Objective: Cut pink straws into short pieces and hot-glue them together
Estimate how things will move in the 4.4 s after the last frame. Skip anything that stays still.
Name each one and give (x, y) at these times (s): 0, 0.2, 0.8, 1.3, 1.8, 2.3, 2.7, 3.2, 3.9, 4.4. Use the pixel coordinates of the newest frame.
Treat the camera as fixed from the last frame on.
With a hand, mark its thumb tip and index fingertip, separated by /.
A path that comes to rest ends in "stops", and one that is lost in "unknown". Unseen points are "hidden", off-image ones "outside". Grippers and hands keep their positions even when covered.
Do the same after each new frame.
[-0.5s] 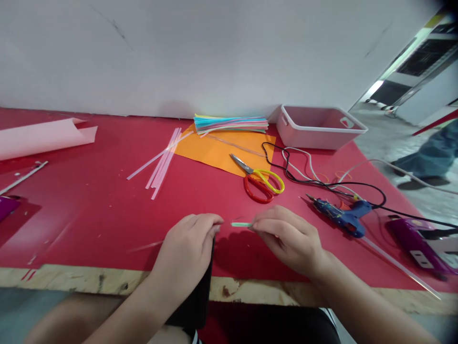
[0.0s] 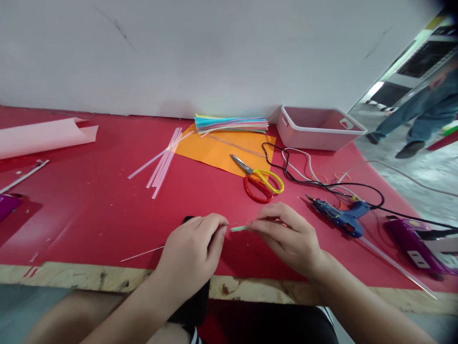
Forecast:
green pipe cleaner: (242, 228) (242, 228) (241, 230) (245, 228) (259, 210) (266, 199) (259, 197) (259, 199) (255, 198) (250, 198)
thin metal wire: (157, 249) (160, 255) (159, 251) (156, 247) (177, 254) (205, 264) (234, 274) stops
left hand: (220, 229)/(224, 233) (222, 232)/(227, 234) (228, 234)/(228, 235) (224, 231)/(225, 236) (242, 225)/(234, 235) (266, 222)/(247, 230) (262, 223)/(245, 230) (261, 224)/(245, 231) (258, 220)/(242, 227) (256, 219)/(240, 228)
right hand: (262, 224)/(250, 229) (260, 226)/(249, 229) (260, 228)/(247, 230) (263, 227)/(255, 227) (274, 203)/(271, 203) (285, 184)/(278, 194) (273, 190)/(273, 197) (275, 194)/(274, 201) (272, 194)/(270, 200) (264, 198)/(263, 204)

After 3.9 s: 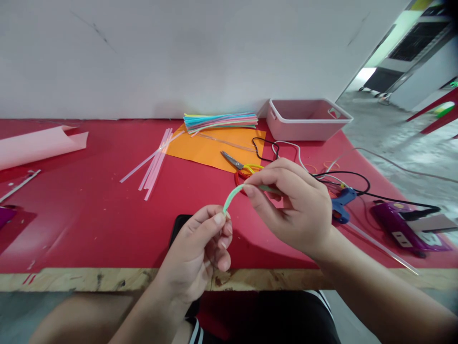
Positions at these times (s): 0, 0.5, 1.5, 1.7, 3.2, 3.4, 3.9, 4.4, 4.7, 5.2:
green pipe cleaner: (234, 192) (229, 192) (228, 193) (233, 199) (237, 206) (237, 204) (239, 206) (237, 208) (241, 213) (245, 232)
left hand: (236, 213)/(224, 221) (233, 212)/(222, 221) (232, 217)/(221, 228) (235, 220)/(224, 230) (242, 229)/(231, 236) (238, 228)/(227, 235) (238, 226)/(226, 236) (240, 227)/(228, 235) (240, 226)/(232, 234) (239, 233)/(233, 240)
right hand: (250, 187)/(247, 193) (243, 191)/(242, 197) (242, 192)/(240, 194) (245, 195)/(241, 196) (249, 198)/(238, 194) (257, 194)/(240, 199) (264, 199)/(251, 208) (249, 212)/(251, 217) (237, 222)/(246, 222) (239, 220)/(247, 219)

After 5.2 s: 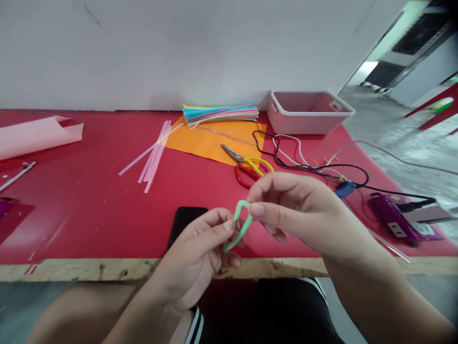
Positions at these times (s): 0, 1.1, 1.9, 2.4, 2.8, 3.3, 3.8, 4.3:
green pipe cleaner: (248, 221) (255, 265) (240, 259) (224, 261) (222, 251) (230, 245) (222, 240) (231, 238)
left hand: (242, 222)/(235, 229) (256, 247)/(258, 256) (251, 234)/(253, 245) (253, 228)/(249, 234) (249, 222)/(244, 229) (238, 217)/(232, 227) (238, 214)/(234, 220) (237, 215)/(232, 222)
right hand: (242, 208)/(250, 208) (275, 254)/(254, 239) (252, 226)/(250, 229) (253, 217)/(247, 219) (247, 217)/(242, 213) (238, 208)/(239, 214) (235, 218)/(235, 210) (232, 213)/(234, 215)

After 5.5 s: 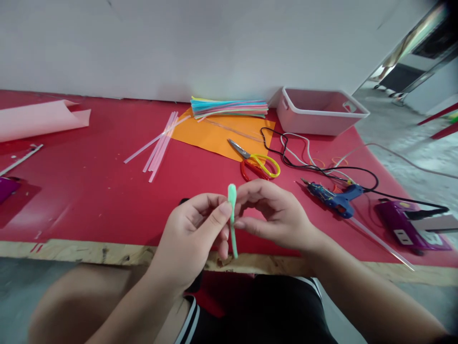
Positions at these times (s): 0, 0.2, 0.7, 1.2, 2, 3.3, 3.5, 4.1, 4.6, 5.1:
green pipe cleaner: (233, 219) (239, 214) (238, 202) (238, 203) (244, 200) (237, 253) (234, 242) (243, 204) stops
left hand: (233, 202)/(230, 213) (240, 210)/(237, 219) (232, 210)/(229, 216) (229, 215)/(237, 210) (236, 208)/(237, 212) (250, 221)/(242, 227) (247, 215)/(242, 218) (234, 211)/(240, 211) (232, 215)/(236, 214) (233, 212)/(235, 217)
right hand: (236, 223)/(235, 205) (246, 213)/(243, 194) (244, 202)/(240, 200) (246, 203)/(254, 196) (251, 199)/(261, 189) (249, 217)/(247, 209) (249, 210)/(249, 204) (245, 199)/(247, 204) (244, 198)/(245, 205) (247, 200)/(244, 206)

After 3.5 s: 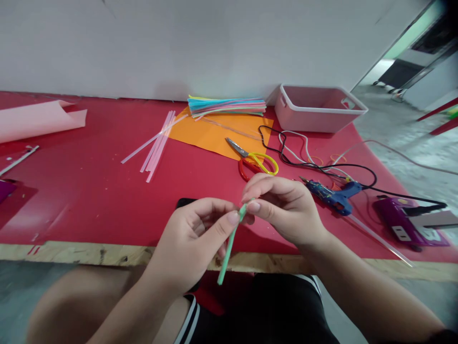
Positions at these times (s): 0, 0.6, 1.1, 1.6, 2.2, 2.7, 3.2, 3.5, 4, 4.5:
green pipe cleaner: (230, 242) (240, 203) (240, 201) (239, 203) (244, 213) (246, 217) (257, 212) (250, 208) (229, 237) (243, 256)
thin metal wire: hidden hidden (141, 270) hidden hidden hidden hidden hidden (210, 278) (236, 294)
left hand: (243, 215)/(240, 217) (231, 210)/(237, 210) (229, 215)/(233, 214) (230, 212)/(233, 217) (239, 217)/(240, 226) (242, 224)/(245, 234) (247, 225)/(249, 233) (242, 219)/(248, 227) (246, 209)/(249, 222) (257, 217)/(258, 223)
right hand: (245, 209)/(246, 203) (242, 198)/(244, 204) (241, 197)/(242, 204) (244, 199)/(241, 205) (247, 210)/(243, 206) (250, 215)/(246, 214) (244, 222)/(241, 223) (240, 223)/(241, 211) (250, 209)/(249, 206) (255, 213)/(251, 211)

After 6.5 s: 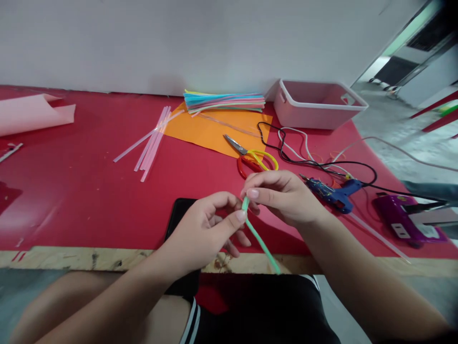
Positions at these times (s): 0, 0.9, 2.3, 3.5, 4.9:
green pipe cleaner: (257, 235) (242, 226) (235, 228) (243, 255) (232, 229)
left hand: (253, 213)/(241, 219) (247, 207)/(235, 209) (225, 201)/(231, 195) (223, 214)/(228, 226) (230, 202)/(232, 202)
right hand: (246, 194)/(242, 195) (241, 195)/(247, 196) (241, 184)/(251, 194) (238, 203)/(247, 209) (243, 186)/(250, 194)

